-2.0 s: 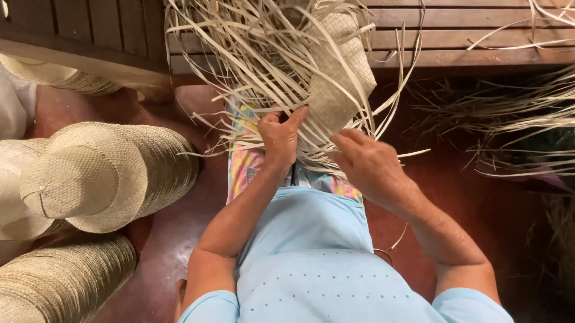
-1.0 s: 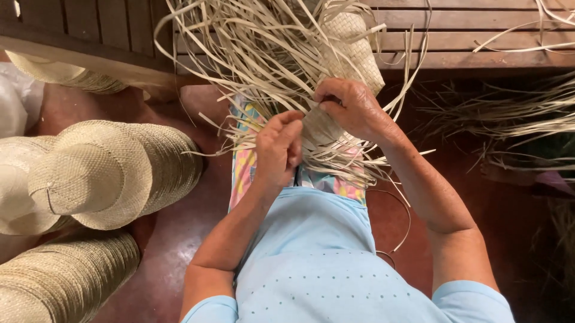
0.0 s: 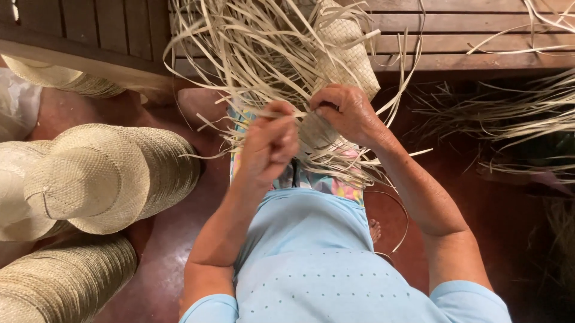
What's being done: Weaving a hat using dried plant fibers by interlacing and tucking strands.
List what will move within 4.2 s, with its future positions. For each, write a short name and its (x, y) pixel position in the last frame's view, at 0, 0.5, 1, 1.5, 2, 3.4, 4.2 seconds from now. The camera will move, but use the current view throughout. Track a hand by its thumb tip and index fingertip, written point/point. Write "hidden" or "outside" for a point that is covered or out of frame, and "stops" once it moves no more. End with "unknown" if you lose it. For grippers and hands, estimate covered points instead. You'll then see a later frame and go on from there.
left hand: (289, 119)/(289, 110) (99, 135)/(44, 134) (303, 99)/(295, 93) (309, 98)/(288, 101) (295, 120)/(292, 125) (288, 114)/(288, 109) (305, 115)/(307, 118)
right hand: (315, 111)/(310, 107) (336, 102)/(319, 89) (337, 117)/(332, 100) (322, 128)/(321, 107) (320, 135)/(317, 115) (295, 111)/(298, 113) (303, 149)/(307, 145)

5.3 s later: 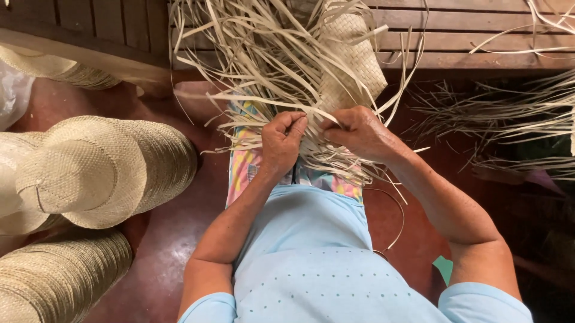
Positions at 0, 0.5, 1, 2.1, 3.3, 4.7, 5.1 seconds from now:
left hand: (304, 116)/(308, 116) (307, 119)/(303, 130) (304, 115)/(301, 129) (310, 117)/(300, 132) (309, 108)/(308, 122) (317, 110)/(311, 125) (322, 113)/(320, 118)
right hand: (325, 137)/(319, 135) (313, 108)/(295, 95) (307, 116)/(311, 114) (327, 134)/(340, 138) (317, 106)/(320, 103) (331, 127)/(347, 129) (334, 110)/(337, 124)

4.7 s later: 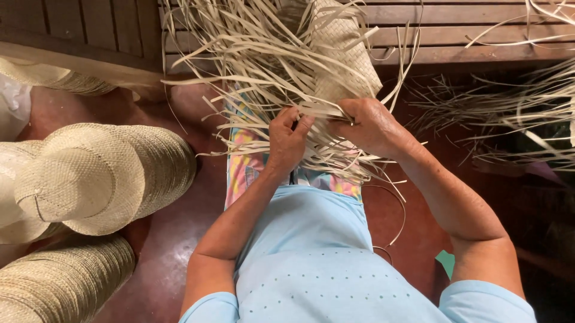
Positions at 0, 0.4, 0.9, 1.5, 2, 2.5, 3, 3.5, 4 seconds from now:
partly woven straw hat with loose strands: (320, 70) (321, 69) (319, 64) (319, 68) (325, 72) (322, 70) (320, 70) (322, 69) (335, 65)
left hand: (312, 110)/(306, 125) (317, 113)/(315, 118) (307, 106)/(308, 125) (305, 107)/(299, 125) (314, 114)/(301, 128) (312, 111)/(312, 120) (193, 51)/(205, 59) (324, 96)/(308, 121) (319, 134)/(320, 142)
right hand: (326, 126)/(342, 128) (329, 109)/(332, 124) (318, 105)/(326, 99) (334, 121)/(337, 121) (309, 159)/(306, 147) (354, 160)/(353, 162) (356, 163)/(350, 164) (324, 161)/(326, 164) (285, 157)/(288, 155)

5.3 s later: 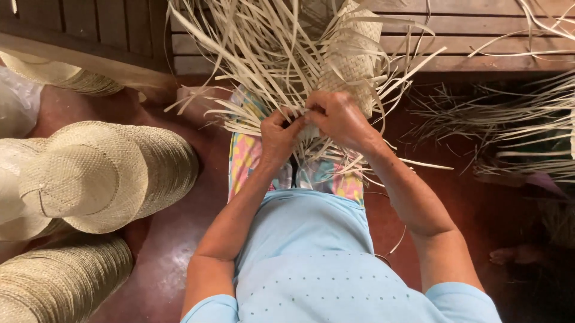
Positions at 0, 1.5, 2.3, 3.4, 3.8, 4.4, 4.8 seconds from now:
left hand: (310, 116)/(301, 122) (196, 121)/(194, 125) (292, 115)/(283, 123) (296, 126)/(294, 127) (293, 127)/(295, 122) (294, 122)/(296, 120) (304, 120)/(301, 120)
right hand: (310, 118)/(308, 113) (303, 145)/(316, 156) (301, 148)/(315, 157) (295, 115)/(292, 112) (295, 115)/(293, 115) (297, 121)/(303, 129) (312, 141)/(309, 140)

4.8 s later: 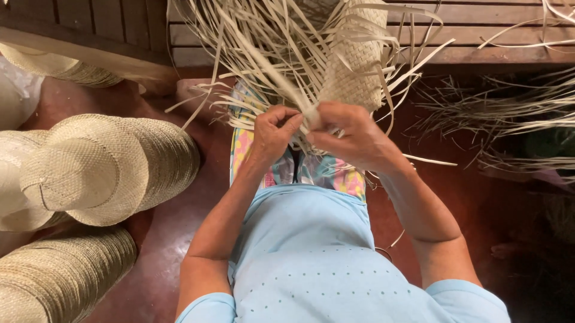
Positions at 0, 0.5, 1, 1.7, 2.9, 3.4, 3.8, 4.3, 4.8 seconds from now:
left hand: (304, 115)/(301, 115) (303, 119)/(303, 116) (303, 117)/(300, 121) (304, 118)/(300, 128) (312, 113)/(307, 125) (314, 115)/(305, 125) (306, 112)/(308, 117) (312, 115)/(311, 119) (314, 112)/(309, 125)
right hand: (312, 138)/(309, 137) (313, 140)/(316, 140) (314, 135)/(318, 144) (311, 103)/(302, 95) (320, 135)/(332, 137) (322, 118)/(328, 133) (321, 105)/(318, 103) (313, 94)/(318, 95) (330, 133)/(339, 146)

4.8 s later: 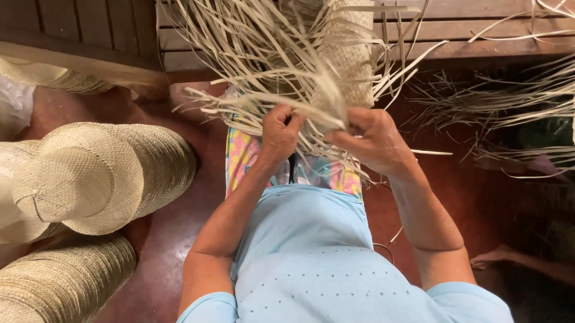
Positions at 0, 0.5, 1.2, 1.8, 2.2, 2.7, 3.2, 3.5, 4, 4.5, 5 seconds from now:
left hand: (307, 113)/(302, 126) (308, 111)/(302, 127) (309, 118)/(299, 127) (304, 113)/(306, 111) (308, 117)/(310, 114) (315, 105)/(307, 125) (319, 111)/(310, 99) (279, 71)/(292, 66) (261, 88)/(262, 97) (316, 110)/(317, 109) (312, 109)/(303, 108)
right hand: (322, 134)/(332, 147) (319, 133)/(330, 137) (312, 110)/(325, 129) (310, 105)/(320, 102) (309, 95)/(318, 98) (339, 137)/(346, 98) (319, 152)/(335, 139) (337, 169)/(341, 166) (341, 150)/(338, 157) (329, 143)/(335, 135) (313, 111)/(304, 104)

